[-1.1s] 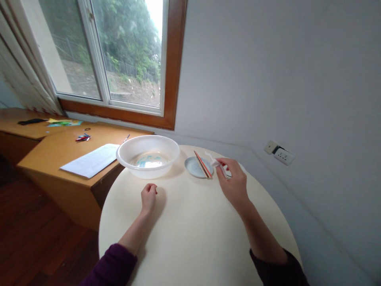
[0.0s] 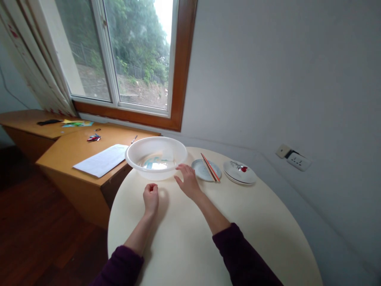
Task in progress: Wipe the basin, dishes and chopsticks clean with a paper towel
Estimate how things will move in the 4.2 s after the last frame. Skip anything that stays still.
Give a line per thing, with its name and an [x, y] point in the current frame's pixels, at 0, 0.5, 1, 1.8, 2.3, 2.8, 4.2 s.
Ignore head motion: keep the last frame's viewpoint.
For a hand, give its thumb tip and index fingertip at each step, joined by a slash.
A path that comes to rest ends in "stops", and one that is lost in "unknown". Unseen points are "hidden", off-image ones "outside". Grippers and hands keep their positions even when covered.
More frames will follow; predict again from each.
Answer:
left hand: [156, 186]/[157, 187] [166, 188]/[164, 190] [174, 193]/[172, 195] [172, 251]/[185, 234] [178, 264]/[183, 231] [181, 247]/[190, 223] unknown
right hand: [176, 177]/[175, 170] [212, 209]/[213, 217] [240, 220]/[245, 227] [246, 269]/[240, 258] outside/[230, 246] [225, 252]/[217, 230] unknown

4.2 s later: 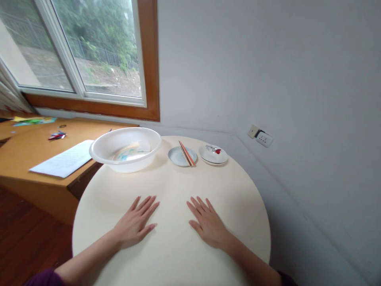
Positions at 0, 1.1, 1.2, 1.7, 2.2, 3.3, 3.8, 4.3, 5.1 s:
white plastic basin: [126, 149] [126, 149] [126, 149] [126, 149] [126, 148] [130, 157] [145, 181] [162, 195] [165, 198]

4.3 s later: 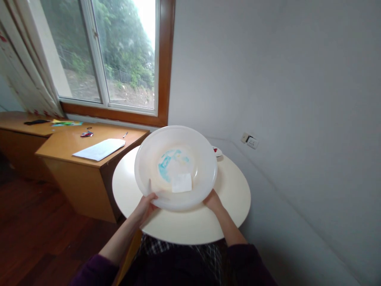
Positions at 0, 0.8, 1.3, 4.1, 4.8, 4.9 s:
white plastic basin: [176, 167] [177, 169] [178, 169] hidden [188, 172] [188, 172]
white paper towel: [182, 183] [182, 183] [181, 184] [169, 162] stops
right hand: [198, 191]/[197, 181] [238, 190]/[234, 185] [187, 186]/[184, 188] [171, 177]/[168, 163] unknown

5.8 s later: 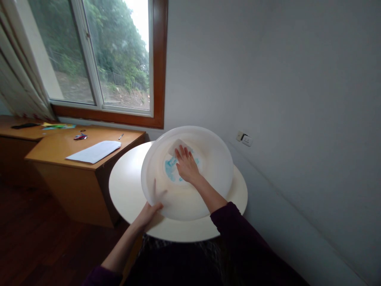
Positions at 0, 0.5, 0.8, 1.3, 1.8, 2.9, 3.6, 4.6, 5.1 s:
white paper towel: [178, 149] [188, 149] [192, 151] [194, 153] [182, 155] [167, 170] [168, 169] [199, 160] [197, 164]
right hand: [178, 164]/[176, 150] [185, 162]/[186, 148] [187, 164]/[191, 151] [184, 163]/[190, 151] [174, 169]/[177, 156] [165, 186]/[162, 173] [166, 185]/[163, 172] [187, 168]/[192, 158] [185, 173]/[191, 161]

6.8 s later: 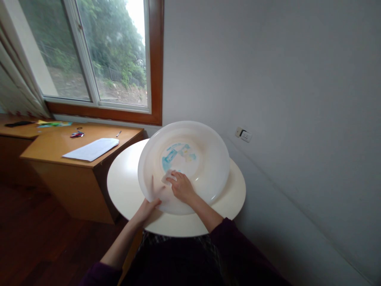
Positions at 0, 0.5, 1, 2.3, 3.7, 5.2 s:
white paper towel: [170, 177] [177, 176] [188, 173] [178, 142] [192, 185] [170, 189]
left hand: [161, 199]/[161, 183] [161, 198]/[161, 183] [162, 198]/[159, 182] [162, 198]/[162, 184] [163, 200]/[162, 184] [156, 196]/[149, 183]
right hand: [174, 185]/[166, 179] [177, 182]/[173, 181] [188, 176]/[186, 176] [176, 150]/[177, 136] [188, 189]/[190, 191] [162, 200]/[162, 188]

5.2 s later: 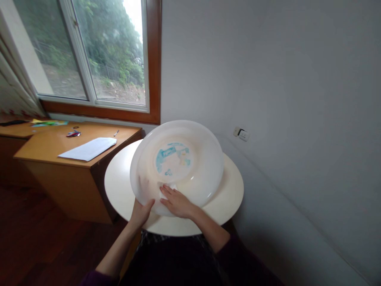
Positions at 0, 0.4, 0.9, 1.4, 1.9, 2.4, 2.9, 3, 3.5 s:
white plastic basin: [176, 165] [176, 165] [179, 164] [171, 162] [173, 163] [171, 163] [163, 163] stops
white paper towel: [168, 189] [191, 182] [181, 188] [165, 188] [188, 179] [176, 188] [188, 179] [188, 179] [172, 191]
left hand: [154, 196]/[147, 182] [150, 192]/[142, 176] [156, 191]/[138, 171] [155, 195]/[144, 180] [148, 185]/[135, 159] [158, 195]/[146, 183] [138, 187]/[126, 169] [136, 183]/[126, 164] [147, 190]/[133, 177]
right hand: [161, 200]/[160, 188] [180, 196]/[183, 184] [171, 199]/[174, 187] [159, 199]/[159, 187] [181, 193]/[181, 182] [166, 199]/[166, 189] [181, 196]/[181, 184] [182, 196]/[181, 184] [163, 206]/[163, 191]

